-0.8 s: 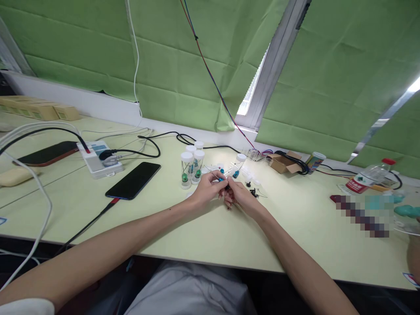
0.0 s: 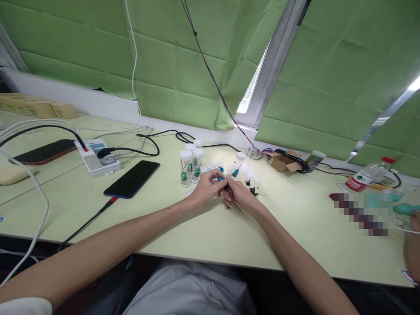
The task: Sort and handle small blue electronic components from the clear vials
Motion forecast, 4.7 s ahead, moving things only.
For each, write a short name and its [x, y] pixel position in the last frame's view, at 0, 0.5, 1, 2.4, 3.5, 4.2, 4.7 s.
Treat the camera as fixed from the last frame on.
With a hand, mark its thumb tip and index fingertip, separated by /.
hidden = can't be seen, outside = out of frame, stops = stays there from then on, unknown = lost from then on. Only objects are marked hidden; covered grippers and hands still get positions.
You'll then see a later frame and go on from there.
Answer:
right hand: [225, 173]/[224, 194] [225, 174]/[223, 194] [225, 173]/[223, 194] [230, 168]/[233, 189] [231, 168]/[230, 191] [231, 169]/[231, 188] [231, 168]/[228, 187]

